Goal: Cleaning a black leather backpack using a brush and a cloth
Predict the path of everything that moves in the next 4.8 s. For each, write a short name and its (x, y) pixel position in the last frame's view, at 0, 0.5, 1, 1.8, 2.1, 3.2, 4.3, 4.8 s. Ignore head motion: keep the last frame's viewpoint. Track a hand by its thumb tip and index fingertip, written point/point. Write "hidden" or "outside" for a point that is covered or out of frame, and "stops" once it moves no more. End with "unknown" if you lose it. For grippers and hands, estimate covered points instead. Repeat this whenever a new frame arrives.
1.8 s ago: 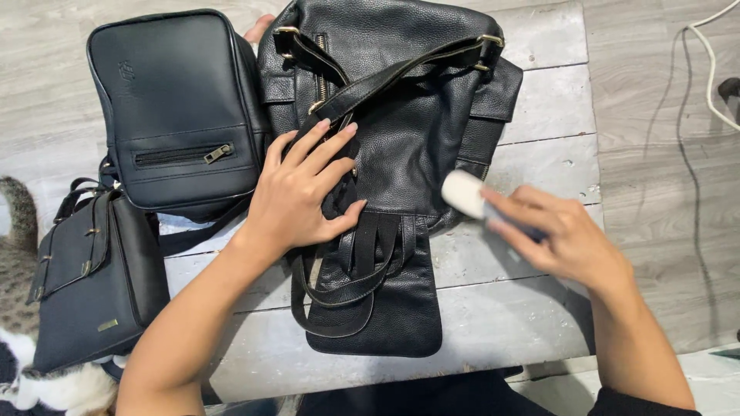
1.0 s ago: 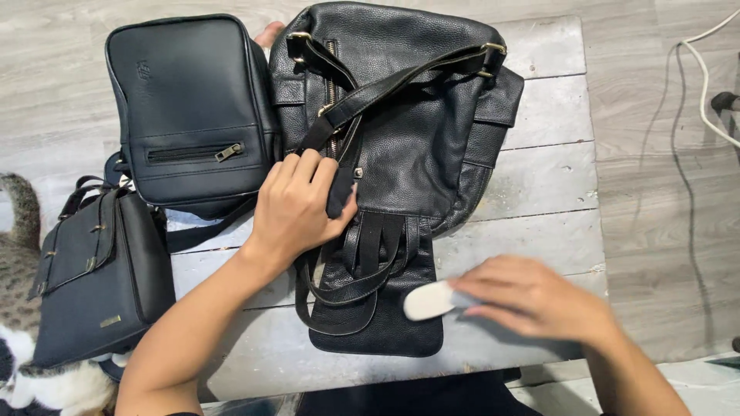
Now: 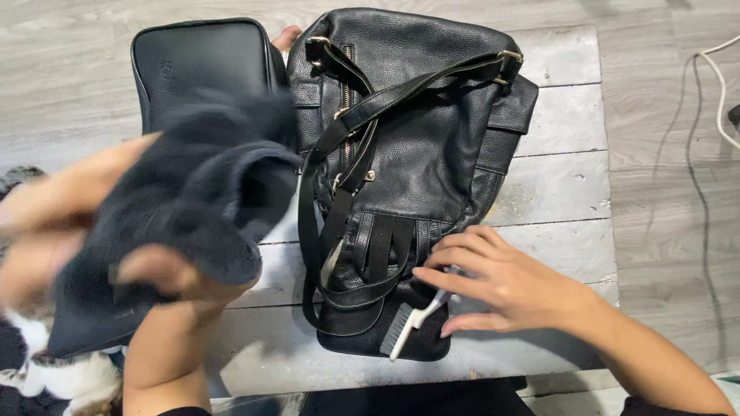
white brush with grey bristles: (421, 314) (435, 302) stops
dark navy cloth: (173, 208) (465, 222) (563, 79) (542, 75) (514, 128) (510, 146) (501, 212) (500, 208)
left hand: (93, 269)/(29, 273) (454, 259)/(455, 241) (407, 179)/(414, 130) (401, 175)/(407, 130) (408, 181)/(407, 129) (406, 185)/(408, 131) stops
right hand: (438, 330)/(418, 272) (457, 262)/(438, 185) (529, 89)/(548, 72) (525, 84)/(541, 58) (496, 155)/(494, 119) (487, 171)/(491, 138) (471, 236)/(475, 204) (473, 236)/(477, 205)

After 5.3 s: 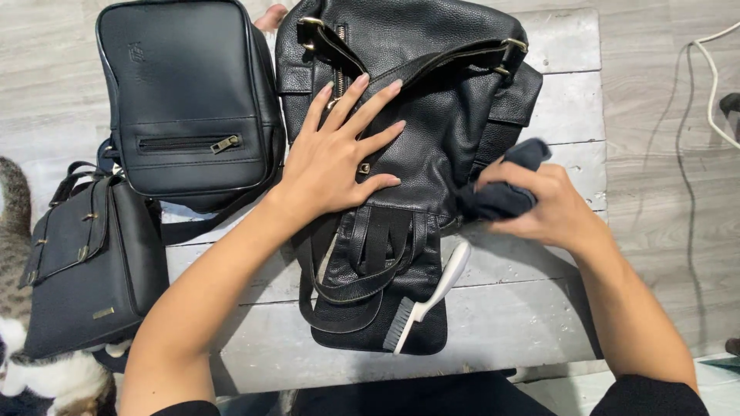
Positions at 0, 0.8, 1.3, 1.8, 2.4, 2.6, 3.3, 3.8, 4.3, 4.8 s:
dark navy cloth: (501, 192) (520, 151) (510, 170) (518, 151) (527, 157) (575, 56) (538, 92) (531, 104) (523, 120) (501, 166)
right hand: (478, 216)/(480, 186) (498, 174)/(507, 137) (492, 194)/(493, 156) (499, 177)/(497, 146) (512, 165)/(510, 139) (541, 73)/(571, 40) (517, 106)/(534, 71) (515, 116)/(534, 77) (504, 139)/(519, 100) (490, 185)/(488, 150)

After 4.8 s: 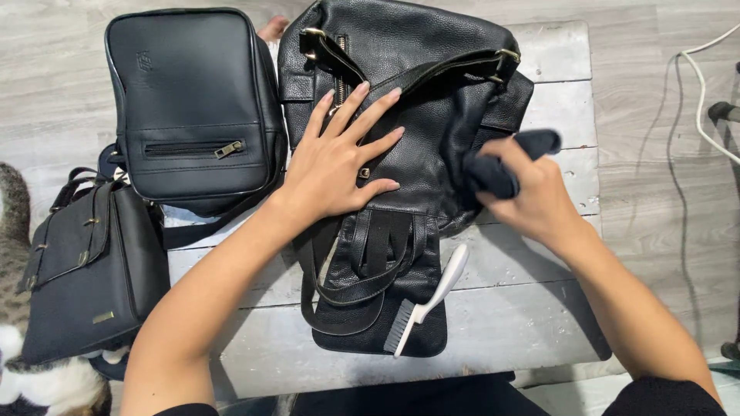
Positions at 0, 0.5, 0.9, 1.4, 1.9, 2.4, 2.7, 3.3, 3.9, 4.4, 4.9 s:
dark navy cloth: (497, 170) (498, 188) (495, 188) (480, 208) (475, 229) (496, 200) (481, 225) (514, 201) (552, 119) (576, 70) (554, 72)
right hand: (487, 188)/(485, 154) (490, 204)/(482, 175) (486, 209)/(479, 182) (461, 223)/(462, 194) (459, 238)/(453, 219) (479, 216)/(474, 199) (469, 240)/(458, 221) (503, 213)/(499, 191) (543, 137)/(563, 79) (568, 79)/(577, 30) (507, 173)/(480, 145)

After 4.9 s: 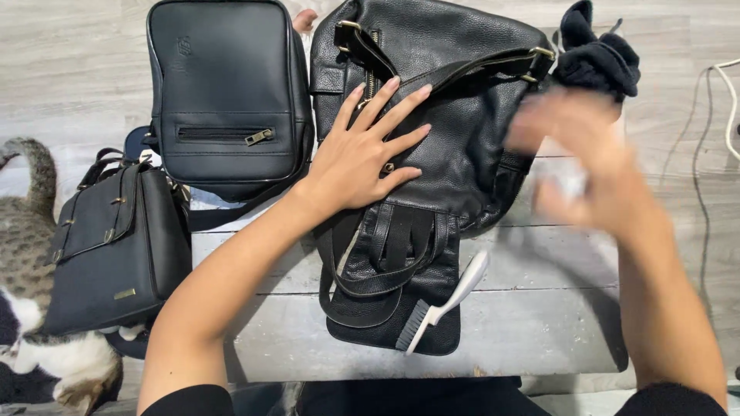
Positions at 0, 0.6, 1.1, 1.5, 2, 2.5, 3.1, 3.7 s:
white brush with grey bristles: (443, 307) (494, 257) (501, 231) (518, 226) (519, 231) (511, 254) (524, 246) (516, 241)
left hand: (421, 176)/(427, 129) (418, 273)/(409, 231) (375, 272)/(388, 235) (410, 115)/(414, 128) (410, 164)/(411, 100) (304, 143)/(310, 125) (380, 241)/(407, 213) (416, 158)/(424, 155)
right hand: (538, 173)/(513, 144) (493, 279)/(493, 256) (496, 246)/(511, 235) (510, 237)/(527, 231) (504, 242)/(526, 233) (474, 248)/(510, 244) (482, 240)/(517, 234) (481, 239)/(516, 236)

